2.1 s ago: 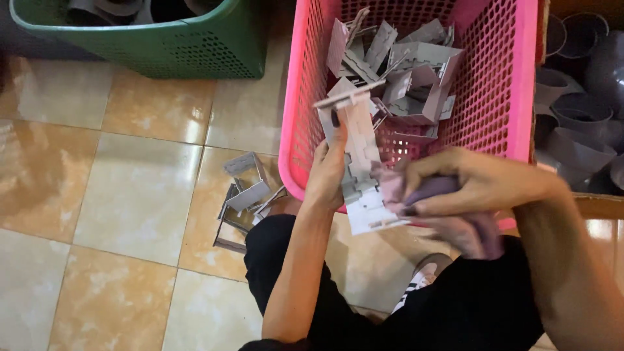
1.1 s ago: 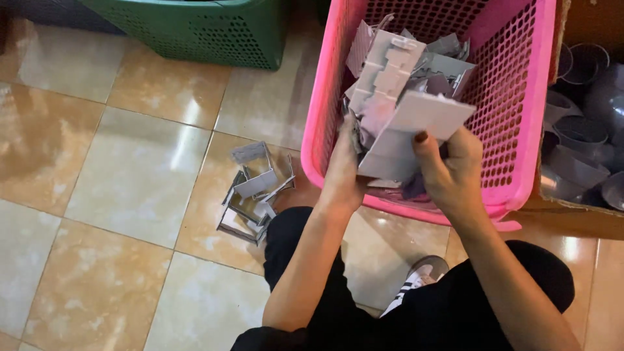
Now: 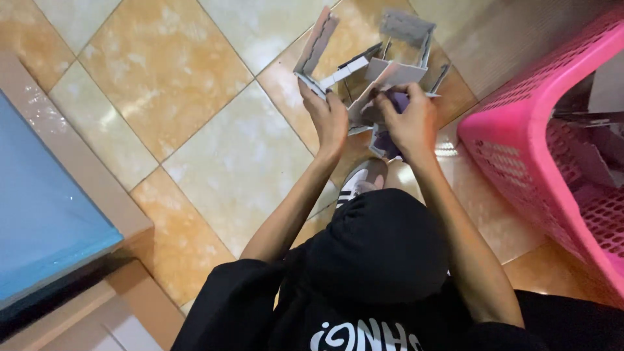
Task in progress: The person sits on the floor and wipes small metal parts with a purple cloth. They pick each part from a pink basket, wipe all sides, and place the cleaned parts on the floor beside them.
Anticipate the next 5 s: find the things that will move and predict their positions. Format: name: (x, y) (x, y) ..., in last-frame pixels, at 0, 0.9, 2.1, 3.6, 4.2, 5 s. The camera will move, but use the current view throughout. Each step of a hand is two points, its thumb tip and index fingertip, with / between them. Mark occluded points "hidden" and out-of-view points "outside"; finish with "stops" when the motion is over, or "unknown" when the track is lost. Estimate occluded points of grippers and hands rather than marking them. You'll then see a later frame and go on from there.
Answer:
purple cloth: (392, 119) (425, 98) outside outside outside outside
gray U-shaped metal bracket: (343, 73) (363, 113) hidden (375, 143) stops
left hand: (334, 93)/(299, 73) (407, 120)/(414, 93) outside outside outside outside
right hand: (379, 100)/(395, 93) (418, 115)/(419, 95) outside outside outside outside

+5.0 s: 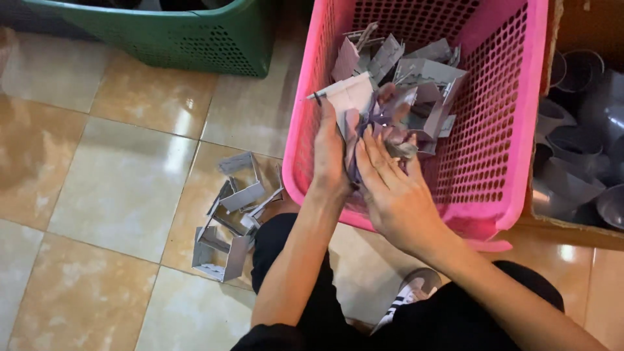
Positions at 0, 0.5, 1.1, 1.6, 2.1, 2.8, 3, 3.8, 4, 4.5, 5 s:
purple cloth: (378, 127) (391, 158) (387, 145) (402, 131) (406, 140) (433, 126) (422, 130) (431, 130) (401, 138) (375, 104) (431, 82)
gray U-shaped metal bracket: (346, 112) (362, 134) (373, 150) (375, 158) (375, 148) (414, 100) (400, 98) (395, 149) (383, 156) (371, 165) (379, 153)
left hand: (332, 109)/(366, 100) (346, 115)/(386, 102) (352, 114)/(384, 117) (359, 109)/(391, 123) (361, 112)/(383, 123) (401, 144)/(390, 136) (394, 142)/(395, 135) (356, 120)/(369, 129) (350, 122)/(364, 132) (342, 124)/(352, 132) (336, 120)/(380, 121)
right hand: (370, 178)/(367, 134) (378, 132)/(385, 93) (396, 149)/(379, 123) (390, 140)/(391, 135) (394, 124)/(400, 111) (426, 110)/(437, 102) (421, 115)/(428, 104) (421, 128)/(428, 115) (404, 148)/(410, 134) (390, 130)/(405, 111) (420, 153)/(420, 130)

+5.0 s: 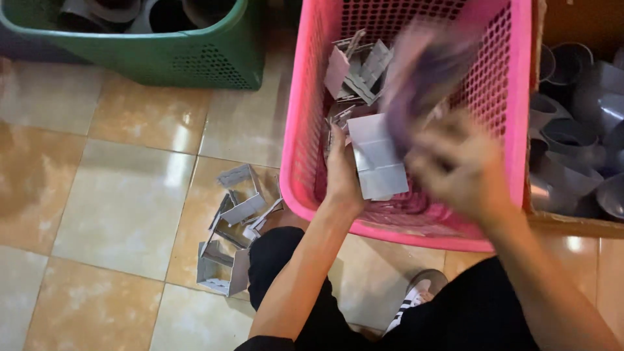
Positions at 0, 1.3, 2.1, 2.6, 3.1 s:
purple cloth: (424, 83) (357, 143) (373, 167) (395, 147) (384, 132)
gray U-shaped metal bracket: (376, 156) (375, 144) (385, 199) (372, 138) (354, 116)
left hand: (331, 125)/(376, 124) (336, 133)/(362, 127) (353, 115)/(397, 118) (360, 133)/(394, 123) (353, 130)/(364, 111)
right hand: (417, 155)/(416, 131) (370, 165)/(359, 140) (377, 176)/(367, 141) (381, 188)/(395, 131) (377, 157)/(382, 114)

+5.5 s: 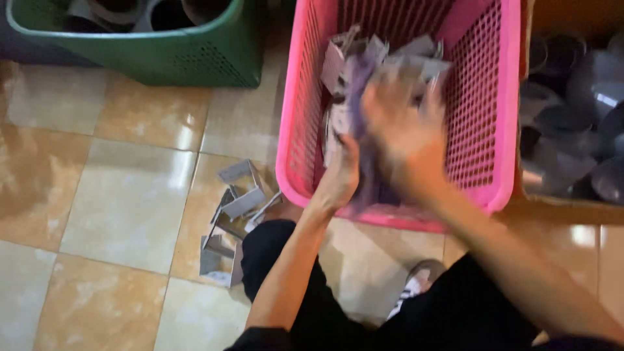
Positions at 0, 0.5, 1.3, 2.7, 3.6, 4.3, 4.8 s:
purple cloth: (365, 127) (419, 103) (360, 136) (354, 109) (403, 131) (390, 186) (415, 124)
gray U-shaped metal bracket: (343, 122) (385, 142) (401, 115) (382, 90) (329, 101) (348, 124) (337, 123)
left hand: (348, 140)/(368, 112) (353, 130)/(369, 111) (289, 139)/(326, 120) (330, 134)/(301, 107) (293, 150)/(279, 124) (289, 153)/(280, 107) (311, 134)/(292, 118)
right hand: (376, 131)/(371, 101) (461, 87)/(436, 89) (349, 177)/(341, 162) (369, 123)/(358, 110) (392, 125)/(404, 99) (386, 129)/(384, 132) (391, 122)/(401, 100)

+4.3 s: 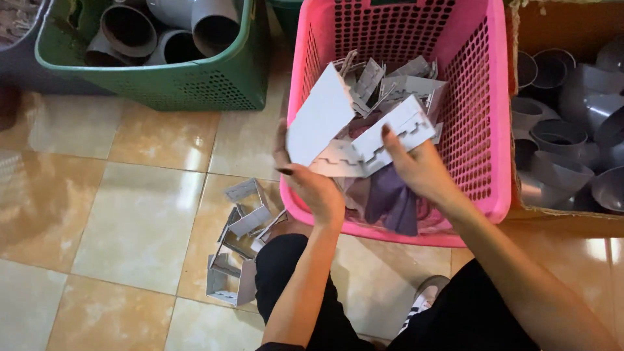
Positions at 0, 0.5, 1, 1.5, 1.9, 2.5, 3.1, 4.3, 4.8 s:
purple cloth: (390, 195) (410, 136) (364, 174) (438, 109) (425, 124) (408, 143) (429, 110) (365, 175) (399, 104)
gray U-shaped metal bracket: (346, 137) (337, 137) (331, 134) (340, 138) (354, 135) (349, 134) (368, 153) (343, 138) (352, 130)
left hand: (290, 165)/(282, 123) (310, 147)/(293, 133) (305, 150)/(287, 125) (309, 155)/(287, 126) (328, 151)/(304, 125) (325, 153)/(301, 128) (302, 140)/(341, 126) (299, 143)/(317, 135) (312, 140)/(334, 132)
right hand: (383, 141)/(382, 143) (387, 134)/(395, 114) (352, 165)/(365, 121) (429, 98)/(455, 79) (374, 138)/(380, 138) (392, 132)/(391, 120) (432, 123)/(442, 83) (354, 201)/(375, 211) (355, 157)/(397, 96)

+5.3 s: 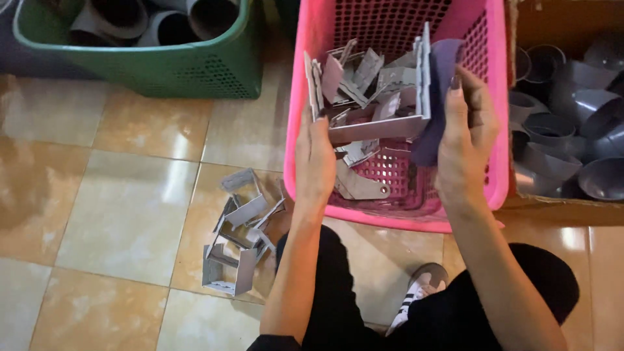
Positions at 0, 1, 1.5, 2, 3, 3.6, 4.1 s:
purple cloth: (441, 98) (218, 197) (220, 216) (308, 176) (401, 107) (444, 110) (404, 101)
gray U-shaped metal bracket: (372, 112) (190, 228) (216, 244) (229, 233) stops
gray U-shaped metal bracket: hidden hidden hidden hidden (346, 132) (385, 105) (359, 106)
left hand: (318, 125)/(320, 101) (171, 254)/(148, 241) (217, 265)/(207, 267) (282, 180)/(274, 154) (378, 149)/(370, 144) (357, 72)/(366, 71) (332, 97)/(348, 84)
right hand: (447, 96)/(448, 68) (216, 210)/(208, 182) (226, 227)/(215, 214) (313, 193)/(303, 157) (417, 122)/(416, 103) (462, 82)/(439, 76) (378, 123)/(420, 74)

